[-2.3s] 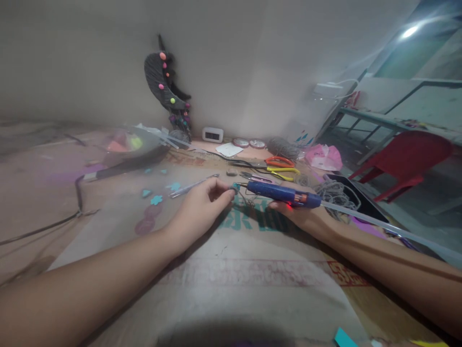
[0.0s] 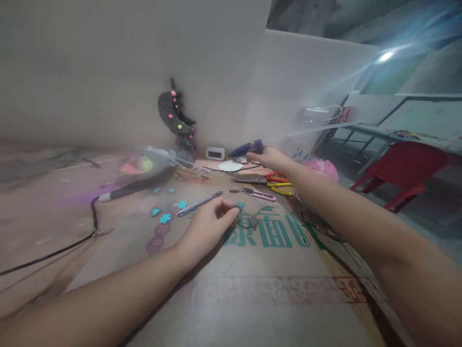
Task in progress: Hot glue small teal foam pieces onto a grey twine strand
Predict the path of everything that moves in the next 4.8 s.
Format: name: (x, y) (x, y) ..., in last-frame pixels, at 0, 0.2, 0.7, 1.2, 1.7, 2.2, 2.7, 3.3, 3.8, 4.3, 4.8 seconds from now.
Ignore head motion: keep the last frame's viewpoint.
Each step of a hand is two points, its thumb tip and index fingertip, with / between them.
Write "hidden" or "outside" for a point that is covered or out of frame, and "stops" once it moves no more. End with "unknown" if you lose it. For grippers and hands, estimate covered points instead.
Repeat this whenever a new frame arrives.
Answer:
blue hot glue gun: (248, 148) (246, 157) stops
left hand: (240, 209)/(236, 214) (240, 209)/(236, 213) (239, 208)/(236, 213) (239, 209)/(236, 212) (242, 213)/(239, 217) (244, 214)/(243, 217) (247, 216)/(248, 212) (243, 212)/(250, 217) stops
right hand: (246, 155)/(250, 157) (244, 161)/(248, 166) (254, 177)/(261, 177) (251, 216)/(248, 201) (253, 211)/(251, 214) (251, 209)/(250, 214) (248, 207)/(248, 213) (248, 209)/(247, 214) (249, 209)/(248, 213) (248, 211)/(246, 215) (248, 210)/(247, 209)

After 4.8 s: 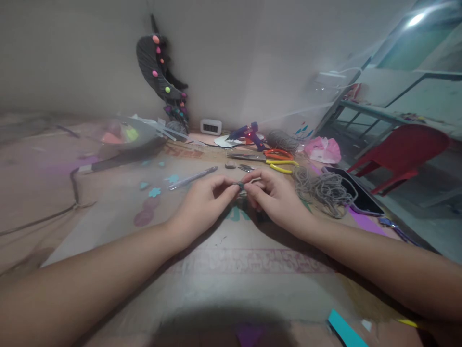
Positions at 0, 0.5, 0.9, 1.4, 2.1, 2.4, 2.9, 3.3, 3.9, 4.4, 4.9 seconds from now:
left hand: (239, 187)/(243, 192) (240, 186)/(245, 193) (239, 188)/(242, 194) (245, 190)/(246, 186) (236, 182)/(240, 186) (239, 182)/(241, 181) (237, 184)/(233, 187) (238, 185)/(235, 187) (238, 181)/(239, 183) (238, 184)/(238, 193) (231, 178)/(232, 189)
right hand: (244, 185)/(243, 185) (243, 185)/(244, 181) (242, 185)/(245, 185) (240, 186)/(244, 189) (240, 188)/(243, 193) (242, 184)/(245, 190) (242, 186)/(248, 191) (255, 171)/(254, 178) (244, 186)/(243, 191) (242, 188)/(242, 194) (245, 184)/(246, 190)

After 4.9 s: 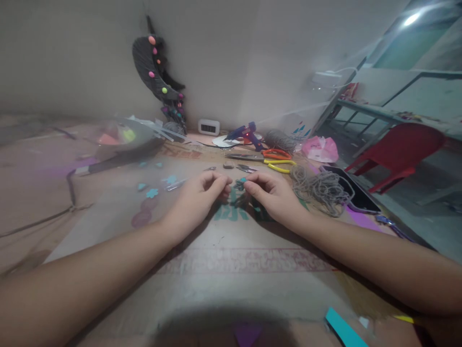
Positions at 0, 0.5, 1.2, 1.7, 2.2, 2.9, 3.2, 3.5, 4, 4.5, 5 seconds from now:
grey twine strand with teal foam piece: (242, 181) (241, 181) (239, 174) (228, 173) (231, 180) (212, 171) (211, 169) (212, 171) stops
left hand: (229, 178)/(229, 189) (221, 178)/(220, 189) (245, 200)/(248, 206) (249, 205)/(248, 213) (229, 176)/(229, 179) (212, 163)/(210, 172) (210, 162)/(209, 171) (212, 162)/(211, 172) stops
right hand: (243, 184)/(243, 189) (242, 182)/(246, 190) (241, 171)/(244, 183) (231, 173)/(230, 180) (229, 179)/(234, 186) (269, 245)/(238, 246) (262, 194)/(255, 176) (258, 234)/(237, 219) (248, 193)/(246, 173) (257, 210)/(244, 188) (255, 198)/(243, 196)

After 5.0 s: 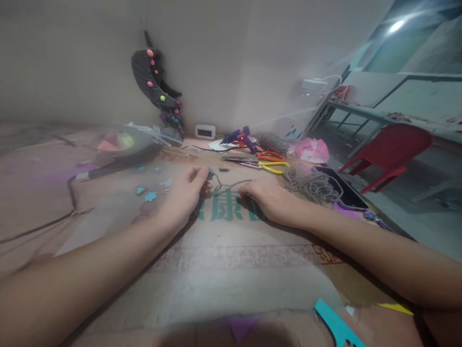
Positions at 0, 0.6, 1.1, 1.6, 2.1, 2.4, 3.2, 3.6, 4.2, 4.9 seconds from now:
grey twine strand with teal foam piece: (211, 174) (212, 174) (213, 175) (213, 175) (213, 176) (213, 176) (212, 176) (221, 182) (227, 178) (224, 174)
left hand: (210, 166)/(209, 177) (212, 167)/(210, 178) (212, 168)/(211, 177) (213, 168)/(211, 178) (213, 168)/(212, 177) (213, 169)/(212, 178) (213, 169)/(211, 181) (223, 176)/(225, 178) (226, 180)/(225, 181) (223, 179)/(220, 182)
right hand: (250, 199)/(239, 197) (259, 190)/(255, 183) (255, 192)/(251, 194) (249, 196)/(237, 196) (251, 197)/(237, 193) (256, 211)/(240, 194) (291, 271)/(252, 237) (244, 189)/(245, 190) (229, 184)/(231, 188) (253, 154)/(258, 156)

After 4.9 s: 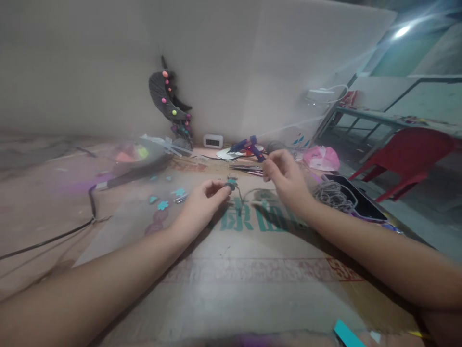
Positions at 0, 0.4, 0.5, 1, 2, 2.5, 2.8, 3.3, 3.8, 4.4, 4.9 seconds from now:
blue hot glue gun: (245, 145) (245, 145) (245, 145) (245, 145) (245, 145) (245, 145) (245, 145) (250, 143) (276, 138) (276, 190) (271, 195)
right hand: (261, 163)/(267, 166) (270, 160)/(272, 157) (268, 162)/(271, 156) (257, 176)/(257, 160) (266, 178)/(265, 175) (270, 157)/(266, 153) (261, 155)/(261, 150) (248, 153)/(251, 152) (263, 154)/(261, 154) (262, 201)/(265, 199) (259, 203)/(272, 204)

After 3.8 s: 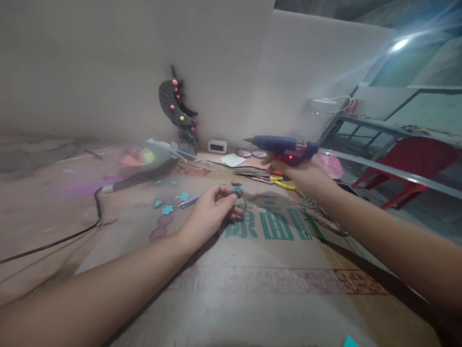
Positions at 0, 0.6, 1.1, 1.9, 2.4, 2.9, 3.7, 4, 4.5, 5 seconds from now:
blue hot glue gun: (284, 147) (283, 199) (277, 203) stops
right hand: (269, 161)/(266, 161) (268, 208)/(270, 206) (265, 210)/(277, 211) (264, 210)/(275, 211) (262, 209)/(276, 211) (266, 208)/(276, 210) (268, 208)/(277, 209) (266, 208)/(279, 210) (265, 209)/(277, 210) (263, 210)/(276, 210)

